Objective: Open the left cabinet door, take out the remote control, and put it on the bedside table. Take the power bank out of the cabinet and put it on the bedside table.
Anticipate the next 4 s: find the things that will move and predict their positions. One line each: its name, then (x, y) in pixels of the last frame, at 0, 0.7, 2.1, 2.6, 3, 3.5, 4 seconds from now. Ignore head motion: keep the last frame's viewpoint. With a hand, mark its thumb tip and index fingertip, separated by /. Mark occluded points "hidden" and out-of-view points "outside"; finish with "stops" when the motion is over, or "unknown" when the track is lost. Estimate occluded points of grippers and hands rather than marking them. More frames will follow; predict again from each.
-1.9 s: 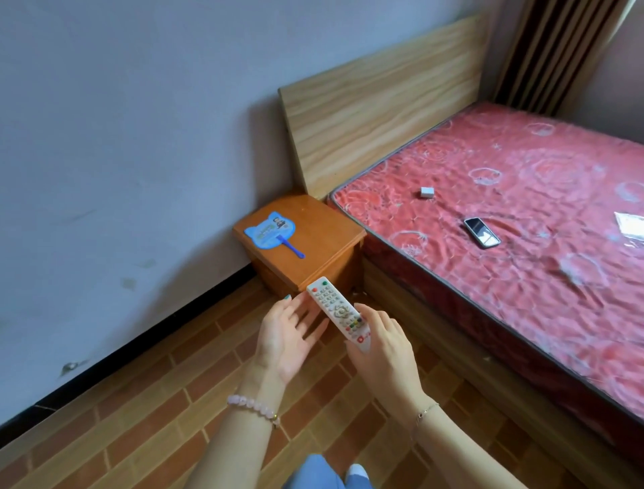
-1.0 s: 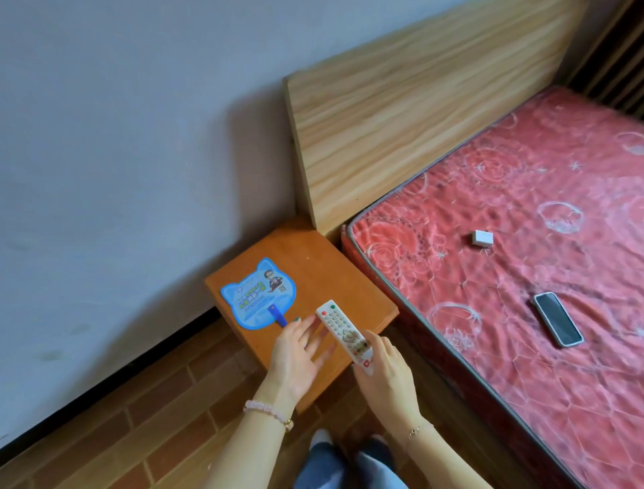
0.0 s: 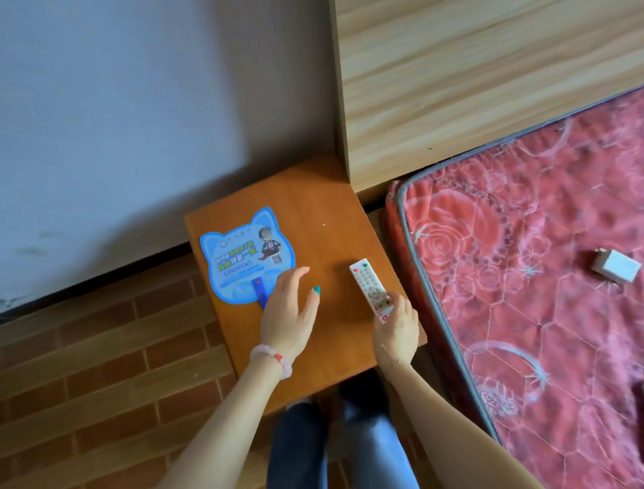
left hand: (314, 285)/(309, 267) (300, 308)/(291, 276) unknown
right hand: (380, 314)/(387, 296) (400, 301)/(405, 273) unknown

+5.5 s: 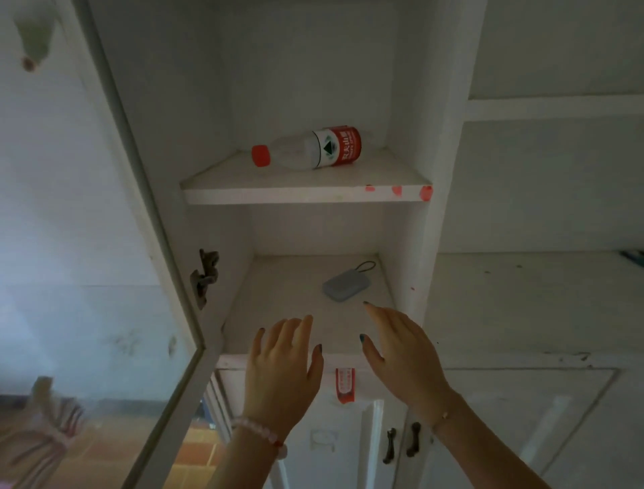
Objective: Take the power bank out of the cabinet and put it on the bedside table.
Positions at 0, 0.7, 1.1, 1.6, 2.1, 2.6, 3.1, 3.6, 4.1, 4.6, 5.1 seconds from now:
light gray power bank with loop: (346, 285) (338, 289) (340, 290) (343, 298) (325, 318) (337, 367) (333, 444) outside hidden hidden hidden
left hand: (317, 348)/(306, 326) (303, 326)/(294, 314) (308, 327)/(300, 316) (299, 328)/(292, 317) (290, 318)/(294, 307) (290, 370)/(308, 360) (277, 454)/(298, 437) outside unknown
right hand: (362, 340)/(366, 307) (338, 289)/(332, 266) (341, 283)/(337, 276) (343, 298)/(340, 284) (325, 342)/(326, 301) (335, 399)/(344, 346) outside/(344, 422) outside unknown

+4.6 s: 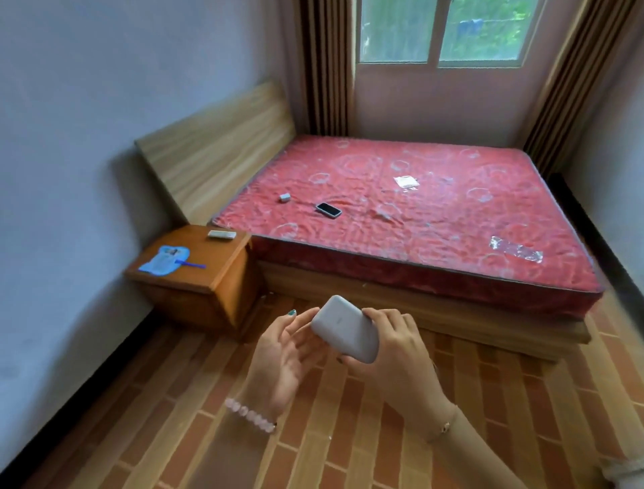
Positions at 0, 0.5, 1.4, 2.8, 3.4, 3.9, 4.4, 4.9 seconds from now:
light gray power bank with loop: (348, 330) (236, 293) (224, 221) (210, 246) (210, 247) (210, 247) (210, 247) hidden
left hand: (295, 316)/(320, 314) (191, 298)/(213, 293) (198, 218)/(210, 219) (184, 246)/(190, 250) (182, 222)/(181, 224) (197, 156)/(197, 154) (257, 146)/(262, 140) (323, 157)/(334, 152)
right hand: (339, 364)/(362, 314) (235, 314)/(246, 281) (225, 231)/(231, 218) (209, 250)/(215, 244) (208, 238)/(215, 231) (233, 161)/(242, 155) (275, 147)/(290, 140) (342, 167)/(360, 153)

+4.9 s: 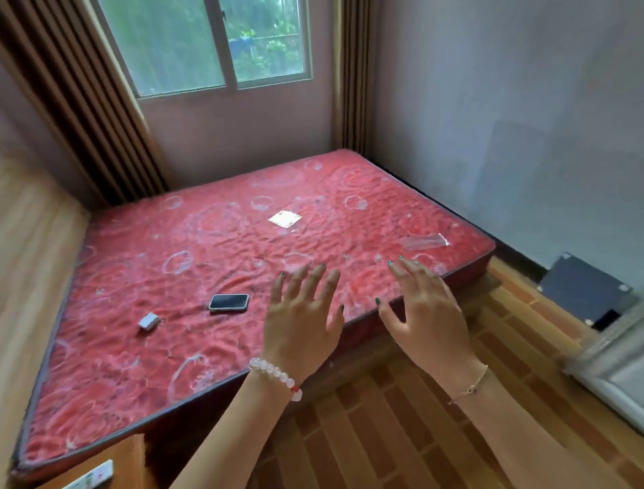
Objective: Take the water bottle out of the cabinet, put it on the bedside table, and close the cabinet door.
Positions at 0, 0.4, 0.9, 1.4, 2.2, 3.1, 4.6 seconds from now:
left hand: (338, 306)/(332, 278) (537, 290)/(524, 261) outside outside outside outside outside
right hand: (377, 303)/(391, 264) (605, 291)/(614, 262) outside outside outside outside outside

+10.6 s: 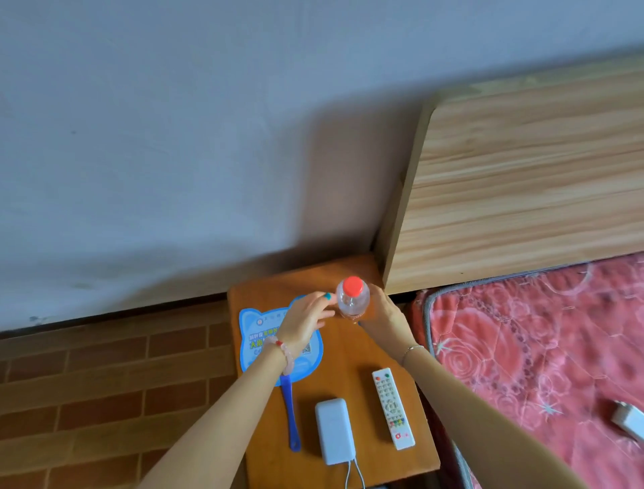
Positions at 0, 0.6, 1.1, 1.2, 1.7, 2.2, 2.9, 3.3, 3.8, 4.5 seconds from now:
left hand: (328, 295)/(341, 296) (304, 351)/(311, 300) outside unknown
right hand: (357, 314)/(360, 290) (377, 357)/(405, 290) outside unknown

